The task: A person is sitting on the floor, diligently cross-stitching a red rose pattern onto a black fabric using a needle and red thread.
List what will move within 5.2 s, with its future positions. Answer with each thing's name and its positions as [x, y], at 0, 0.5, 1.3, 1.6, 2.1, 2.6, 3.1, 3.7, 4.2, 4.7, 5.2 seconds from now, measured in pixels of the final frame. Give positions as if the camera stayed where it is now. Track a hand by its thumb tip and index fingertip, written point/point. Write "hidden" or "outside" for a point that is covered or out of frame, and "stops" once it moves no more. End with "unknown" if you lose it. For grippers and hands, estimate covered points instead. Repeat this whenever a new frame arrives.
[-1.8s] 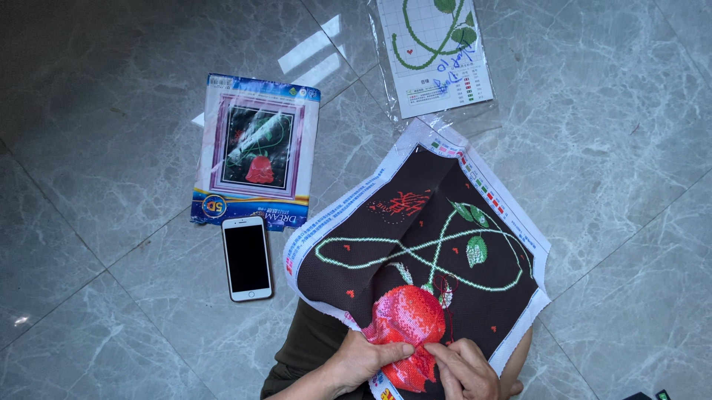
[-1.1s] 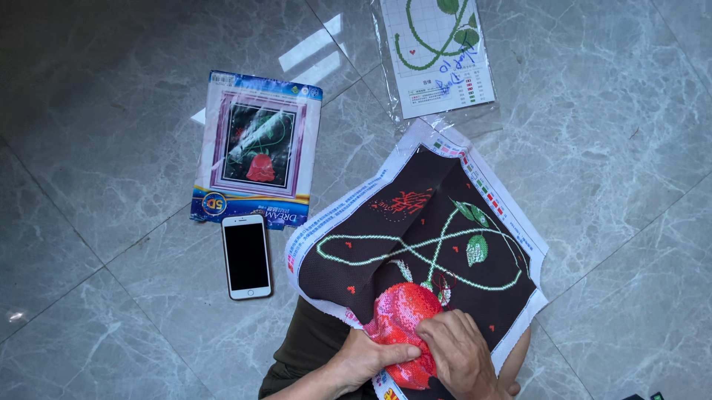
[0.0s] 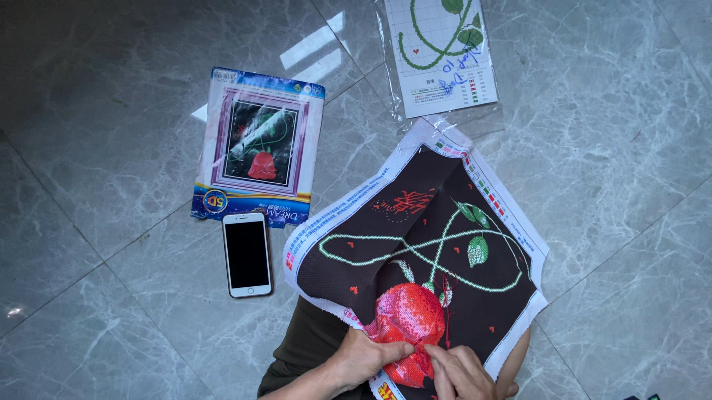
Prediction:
right hand: [441, 357]/[426, 345] [439, 357]/[426, 344] [433, 367]/[423, 343] [441, 367]/[424, 345] [438, 361]/[422, 342] [419, 363]/[420, 339] [443, 361]/[429, 348] [441, 359]/[425, 344] [433, 358]/[423, 339] [420, 353]/[420, 337] [435, 348]/[424, 337]

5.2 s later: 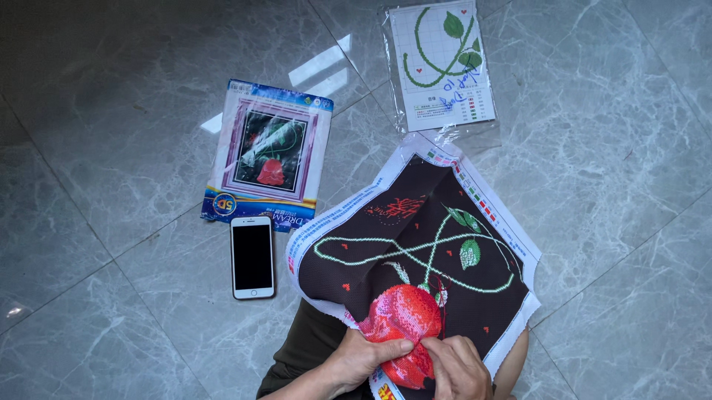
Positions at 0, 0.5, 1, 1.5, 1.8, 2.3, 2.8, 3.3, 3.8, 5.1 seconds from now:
right hand: [433, 350]/[422, 340] [429, 347]/[421, 336] [431, 348]/[421, 336] [429, 349]/[419, 338] [429, 349]/[419, 338] [425, 349]/[419, 337] [439, 341]/[434, 324] [426, 353]/[421, 343] [422, 343]/[422, 332] [433, 355]/[427, 345]

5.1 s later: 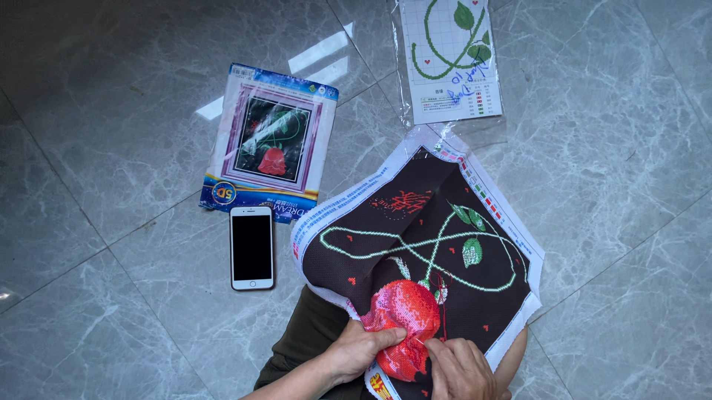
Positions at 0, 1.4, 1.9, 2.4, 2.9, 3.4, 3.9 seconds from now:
left hand: [407, 331]/[405, 316] [411, 338]/[408, 313] [412, 338]/[408, 311] [411, 338]/[406, 312] [411, 337]/[408, 313] [414, 339]/[409, 321] [416, 342]/[414, 327]
right hand: [434, 351]/[427, 341] [421, 328]/[417, 325] [429, 329]/[426, 317] [435, 351]/[426, 340] [439, 351]/[427, 338] [441, 356]/[426, 340] [434, 366]/[427, 337]

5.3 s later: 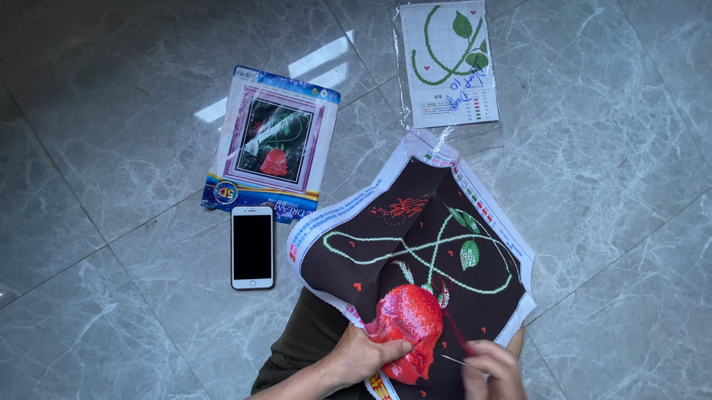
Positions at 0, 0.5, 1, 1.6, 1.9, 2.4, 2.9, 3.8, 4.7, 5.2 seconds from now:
needle with red thread: [453, 359] hidden hidden [412, 339] [411, 335] [407, 331] [423, 336] stops

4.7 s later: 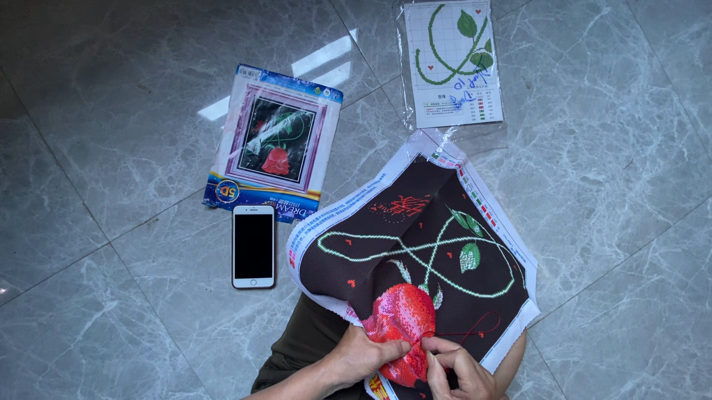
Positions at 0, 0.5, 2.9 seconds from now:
black cross-stitch fabric with red rose: [416, 263] [416, 264] [427, 302]
left hand: [410, 343]/[405, 329] [410, 342]/[405, 330] [410, 368]/[404, 333]
right hand: [432, 352]/[432, 369] [431, 350]/[431, 368] [453, 392]/[444, 367]

